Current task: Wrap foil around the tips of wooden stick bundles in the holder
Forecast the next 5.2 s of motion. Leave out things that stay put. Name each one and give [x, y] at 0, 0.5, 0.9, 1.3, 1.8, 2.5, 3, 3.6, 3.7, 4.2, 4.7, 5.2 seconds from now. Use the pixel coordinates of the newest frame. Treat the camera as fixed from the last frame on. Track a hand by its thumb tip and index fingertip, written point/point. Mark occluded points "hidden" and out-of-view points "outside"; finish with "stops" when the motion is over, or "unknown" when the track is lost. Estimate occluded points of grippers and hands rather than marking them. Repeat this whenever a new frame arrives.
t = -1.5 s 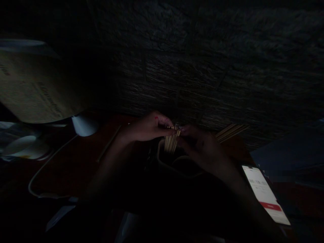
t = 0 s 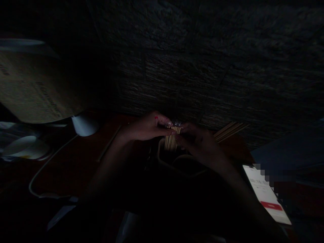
left hand: [175, 133]/[172, 136] [174, 135]/[174, 134] [174, 136]/[176, 131] [168, 128]/[170, 119] [168, 128]/[170, 123] [171, 128]/[172, 126] [171, 125]/[171, 129] [176, 124]/[175, 112] [178, 125]/[177, 111] [175, 131]/[178, 116] [178, 131]/[179, 117] [178, 131]/[180, 118]
right hand: [177, 136]/[175, 134] [177, 137]/[175, 135] [179, 138]/[176, 135] [182, 136]/[179, 127] [178, 138]/[174, 134] [174, 138]/[172, 138] [173, 139]/[169, 133] [183, 137]/[178, 131] [184, 137]/[177, 133] [181, 138]/[175, 137] [180, 138]/[174, 138] [182, 135]/[176, 138]

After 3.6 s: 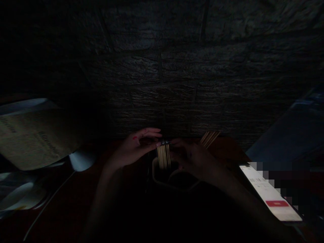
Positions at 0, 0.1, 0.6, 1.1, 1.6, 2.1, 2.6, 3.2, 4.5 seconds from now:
left hand: [162, 143]/[161, 131] [164, 143]/[163, 131] [163, 149]/[165, 134] [165, 149]/[165, 135] [166, 148]/[167, 135] stops
right hand: [171, 152]/[167, 148] [172, 152]/[167, 150] [171, 154]/[166, 153] [170, 154]/[166, 155] [171, 151]/[167, 154] [172, 149]/[169, 152] [173, 149]/[169, 150] [170, 153]/[165, 150] [167, 155]/[163, 147]

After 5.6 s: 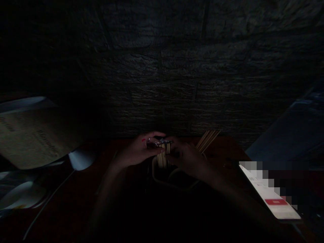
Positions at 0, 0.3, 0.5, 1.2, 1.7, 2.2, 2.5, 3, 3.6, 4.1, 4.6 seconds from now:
left hand: [165, 150]/[167, 137] [165, 150]/[167, 137] [164, 150]/[167, 137] [165, 150]/[167, 136] [166, 150]/[168, 137] [164, 150]/[167, 138] [164, 150]/[167, 137] [164, 150]/[167, 137] [165, 150]/[167, 138] [164, 149]/[166, 136] [164, 143]/[165, 133]
right hand: [168, 156]/[162, 144] [168, 156]/[162, 147] [167, 157]/[163, 147] [171, 152]/[166, 154] [173, 147]/[170, 148] [171, 151]/[166, 150] [169, 152]/[165, 148] [168, 152]/[166, 148] [169, 153]/[166, 153] [169, 152]/[166, 153] [169, 147]/[167, 146]

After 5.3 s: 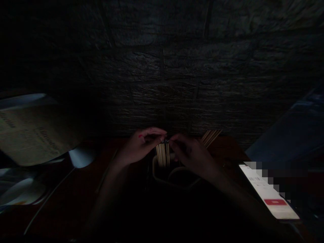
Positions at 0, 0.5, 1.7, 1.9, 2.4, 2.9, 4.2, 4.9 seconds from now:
left hand: [164, 137]/[167, 134] [168, 145]/[169, 142] [166, 138]/[168, 135] [166, 139]/[166, 131] [165, 143]/[167, 134] [165, 140]/[167, 136] stops
right hand: [171, 143]/[168, 145] [173, 145]/[169, 147] [169, 150]/[167, 152] [170, 150]/[167, 151] [169, 149]/[167, 153] [170, 150]/[167, 153] [168, 150]/[165, 148] [169, 150]/[165, 150]

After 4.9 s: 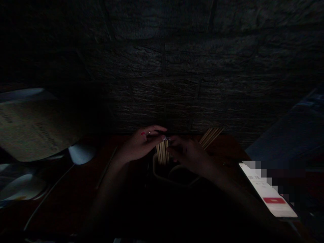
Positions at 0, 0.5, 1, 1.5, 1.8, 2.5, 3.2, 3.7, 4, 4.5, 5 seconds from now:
left hand: [166, 136]/[168, 131] [165, 143]/[167, 134] [166, 146]/[169, 141] [164, 148]/[168, 142] [165, 150]/[167, 143] [162, 149]/[164, 147] [164, 150]/[165, 149] [163, 156]/[162, 138] [170, 157]/[172, 148] [169, 156]/[171, 147] [168, 154]/[170, 149]
right hand: [169, 148]/[166, 147] [169, 149]/[164, 145] [168, 150]/[163, 147] [167, 152]/[163, 147] [166, 152]/[163, 149] [164, 152]/[158, 150] [165, 152]/[159, 148] [185, 164]/[182, 152] [171, 151]/[170, 135] [171, 148]/[167, 136] [173, 149]/[169, 137]

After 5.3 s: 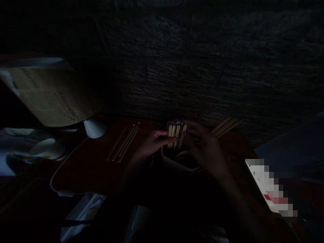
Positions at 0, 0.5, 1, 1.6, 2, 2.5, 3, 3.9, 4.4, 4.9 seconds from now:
left hand: [177, 140]/[179, 136] [177, 138]/[179, 134] [177, 138]/[178, 136] [177, 137]/[179, 135] [173, 138]/[173, 132] [173, 137]/[172, 132] [174, 137]/[174, 133] [176, 136]/[176, 133] [176, 136]/[175, 133] [172, 138]/[171, 133]
right hand: [185, 133]/[182, 123] [187, 131]/[185, 119] [183, 133]/[178, 127] [181, 137]/[179, 129] [181, 137]/[178, 132] [179, 136]/[177, 131] [178, 137]/[177, 134] [179, 135]/[178, 136] [178, 134]/[175, 129] [179, 133]/[176, 127]

